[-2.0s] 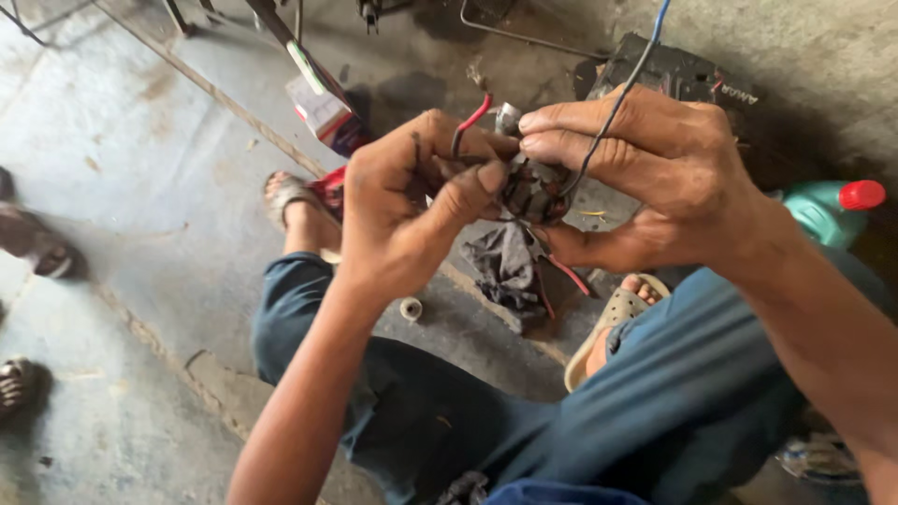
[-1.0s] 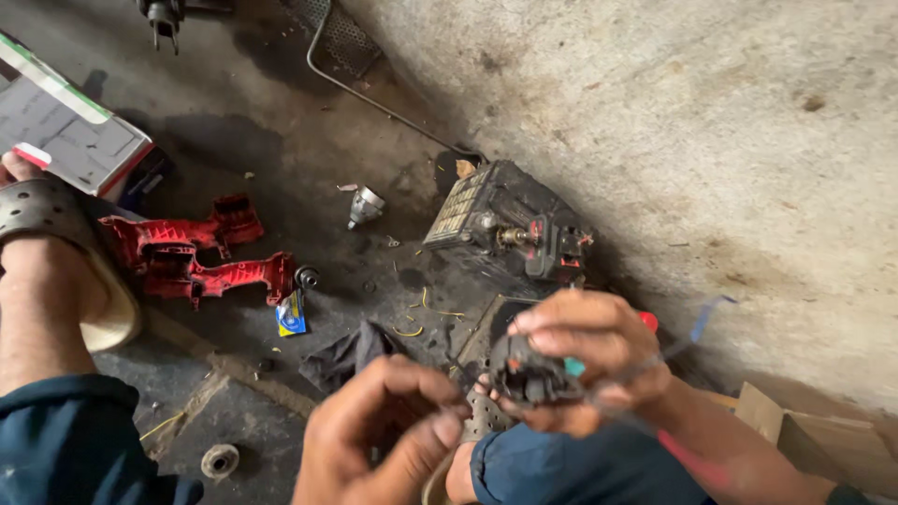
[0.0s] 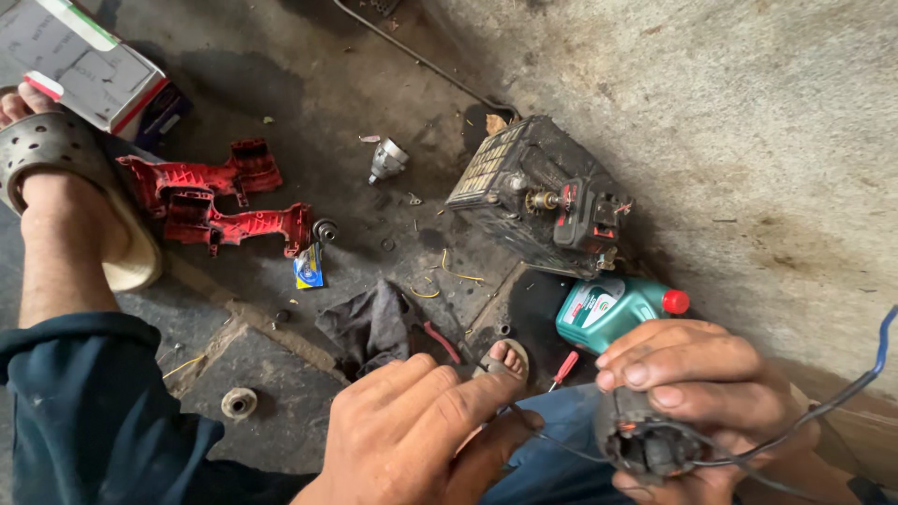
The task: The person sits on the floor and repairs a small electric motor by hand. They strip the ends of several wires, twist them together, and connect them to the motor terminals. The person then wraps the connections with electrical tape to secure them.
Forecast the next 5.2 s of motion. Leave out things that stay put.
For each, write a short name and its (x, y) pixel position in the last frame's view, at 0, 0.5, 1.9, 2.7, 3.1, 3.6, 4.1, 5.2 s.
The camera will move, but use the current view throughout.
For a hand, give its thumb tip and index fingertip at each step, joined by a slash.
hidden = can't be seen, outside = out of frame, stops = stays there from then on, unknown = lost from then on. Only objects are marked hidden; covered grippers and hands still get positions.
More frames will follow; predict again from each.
motor stator with red, blue and black wires: (645, 436) (647, 439) (589, 426) (582, 435) (572, 423) (567, 420) (560, 423) (550, 429)
left hand: (529, 424)/(508, 365) (533, 431)/(494, 377) (539, 441)/(520, 433) (539, 472)/(511, 464) (543, 480)/(507, 467) (540, 439)/(498, 467) (520, 424)/(503, 442) (496, 450)/(499, 423)
right hand: (623, 481)/(668, 402) (613, 476)/(681, 400) (573, 470)/(603, 385) (582, 470)/(594, 389) (592, 469)/(575, 373) (607, 454)/(575, 361) (605, 448)/(568, 366) (575, 423)/(557, 378)

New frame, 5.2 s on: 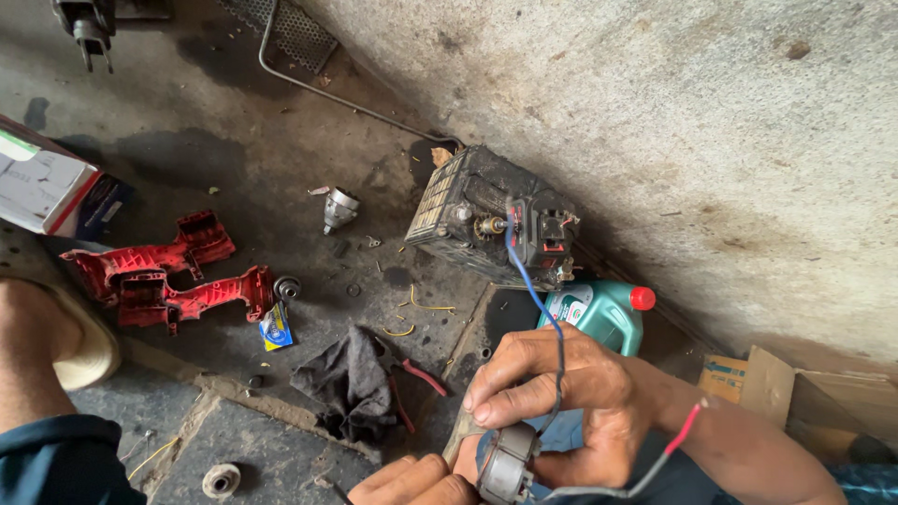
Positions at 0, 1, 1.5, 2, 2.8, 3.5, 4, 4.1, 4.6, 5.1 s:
motor stator with red, blue and black wires: (508, 464) (443, 375) (439, 308) (449, 311) (449, 320) (459, 302) (448, 306) (445, 305) (433, 303) (456, 350)
left hand: (467, 491)/(467, 462) (437, 438)/(434, 420) (402, 360)/(393, 358) (400, 357)/(388, 368) (396, 362)/(386, 366) (375, 345)/(382, 328) (355, 345)/(356, 314) (345, 339)/(348, 309) (314, 326)/(318, 308) (377, 381)/(323, 305)
right hand: (523, 456)/(488, 420) (500, 346)/(477, 345) (518, 279)/(509, 270) (543, 267)/(522, 270) (543, 269)/(526, 273) (539, 262)/(520, 266) (527, 252)/(515, 267) (522, 250)/(512, 264) (518, 249)/(515, 261) (547, 279)/(533, 293)

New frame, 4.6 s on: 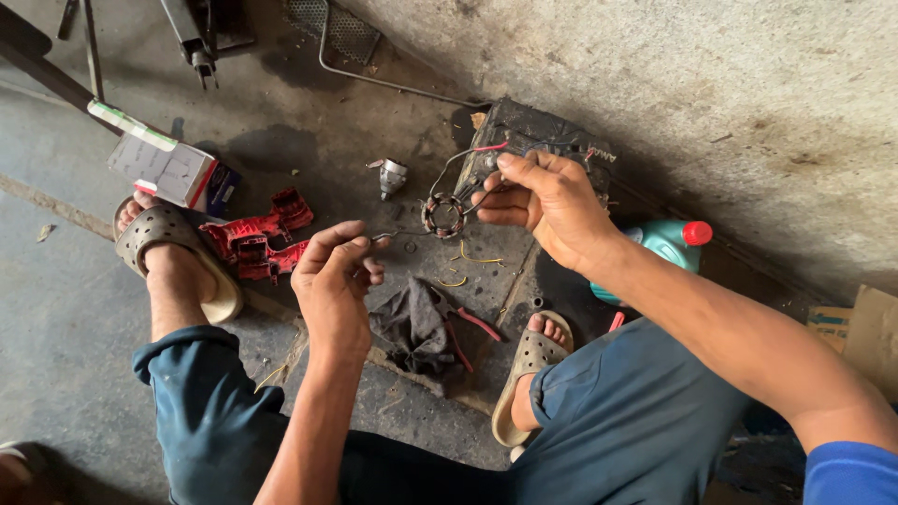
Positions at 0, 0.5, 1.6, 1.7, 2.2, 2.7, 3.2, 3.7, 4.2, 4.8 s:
motor stator with red, blue and black wires: (443, 215) (457, 243) (438, 281) (437, 284) (438, 305) (430, 315) (443, 326) (472, 333) (475, 336) (472, 329)
left hand: (354, 240)/(356, 226) (396, 268)/(352, 212) (453, 307)/(375, 260) (450, 309)/(373, 264) (456, 325)/(388, 296) (460, 341)/(382, 310) (473, 353)/(408, 325) (487, 349)/(413, 360) (494, 364)/(431, 341) (486, 355)/(424, 349)
right hand: (509, 161)/(509, 172) (527, 176)/(517, 190) (523, 300)/(549, 284) (516, 318)/(533, 300) (516, 381)/(536, 359) (525, 370)/(540, 343) (525, 353)/(519, 285) (502, 375)/(490, 293) (504, 385)/(493, 299) (502, 362)/(486, 293)

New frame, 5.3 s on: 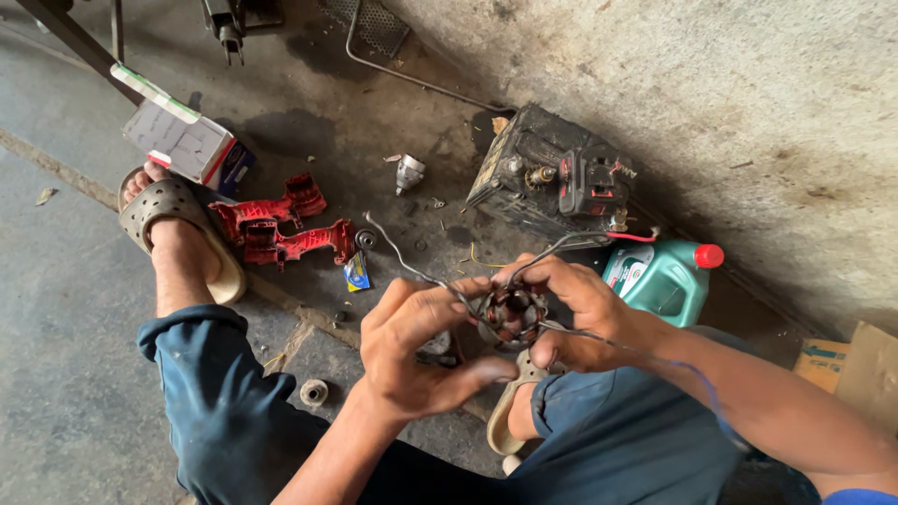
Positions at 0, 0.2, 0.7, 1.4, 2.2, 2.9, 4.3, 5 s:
motor stator with red, blue and black wires: (511, 316) (512, 320) (490, 328) (533, 316) (521, 326) (519, 335) (532, 325) (541, 345)
left hand: (513, 368)/(448, 310) (442, 303)/(408, 268) (408, 288)/(376, 239) (445, 307)/(451, 279) (454, 291)/(473, 277) (448, 293)/(476, 295) (443, 300)/(456, 308) (513, 387)/(511, 309)
right hand: (540, 364)/(510, 284) (538, 377)/(516, 292) (512, 382)/(493, 296) (593, 304)/(515, 299) (574, 290)/(494, 347) (569, 299)/(489, 350) (575, 279)/(503, 340) (585, 401)/(544, 321)

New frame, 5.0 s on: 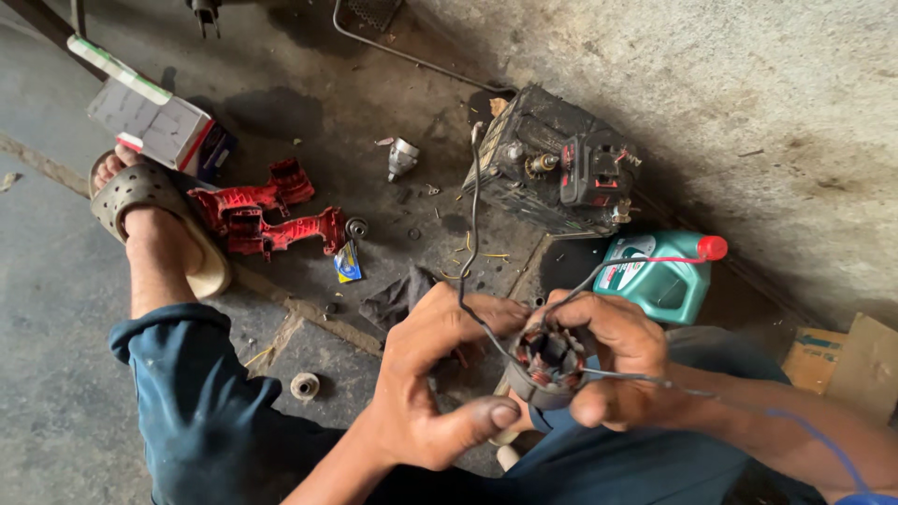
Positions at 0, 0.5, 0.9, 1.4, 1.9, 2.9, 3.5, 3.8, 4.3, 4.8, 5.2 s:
motor stator with red, blue and black wires: (546, 363) (535, 364) (543, 363) (546, 359) (537, 359) (536, 371) (447, 244) (422, 241) (400, 436) outside outside
left hand: (516, 414)/(514, 325) (540, 429)/(512, 315) (515, 393)/(514, 326) (513, 374)/(515, 331) (528, 413)/(519, 325) (530, 414)/(523, 324) (471, 277)/(446, 230) (447, 252)/(406, 219) (421, 405)/(392, 357) outside outside
right hand: (593, 426)/(548, 330) (577, 440)/(552, 320) (598, 409)/(551, 327) (603, 388)/(554, 327) (580, 422)/(553, 318) (556, 442)/(547, 320) (511, 293)/(494, 223) (513, 258)/(507, 204) (530, 481)/(512, 442) outside outside

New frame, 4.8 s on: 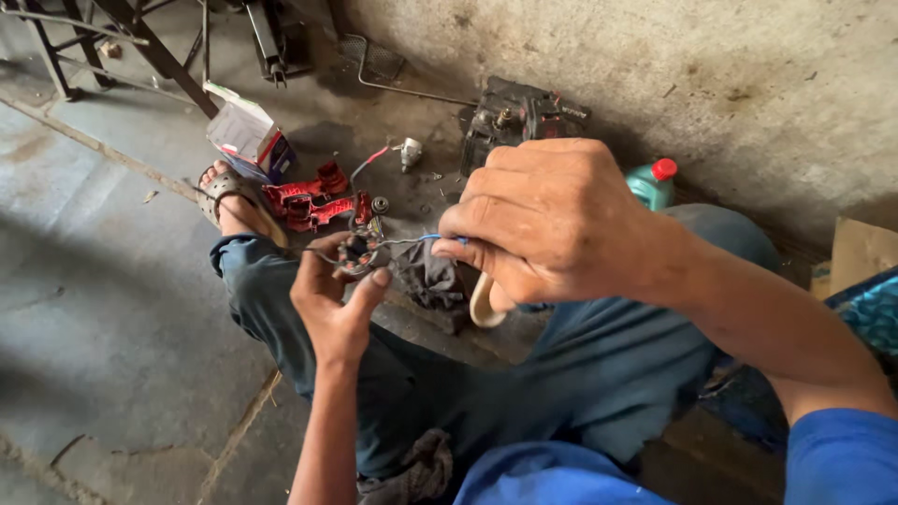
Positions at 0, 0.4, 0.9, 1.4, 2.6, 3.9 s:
motor stator with red, blue and black wires: (358, 255) (372, 277) (391, 280) (421, 245) (418, 226) (401, 244)
left hand: (383, 269)/(353, 238) (390, 291)/(351, 249) (422, 307)/(374, 262) (431, 277)/(401, 243) (287, 261)/(284, 251) (325, 274)/(325, 274)
right hand: (451, 248)/(465, 228) (509, 263)/(515, 242) (454, 287)/(431, 227) (434, 237)/(411, 222) (431, 220)/(418, 221) (405, 238)/(401, 237)

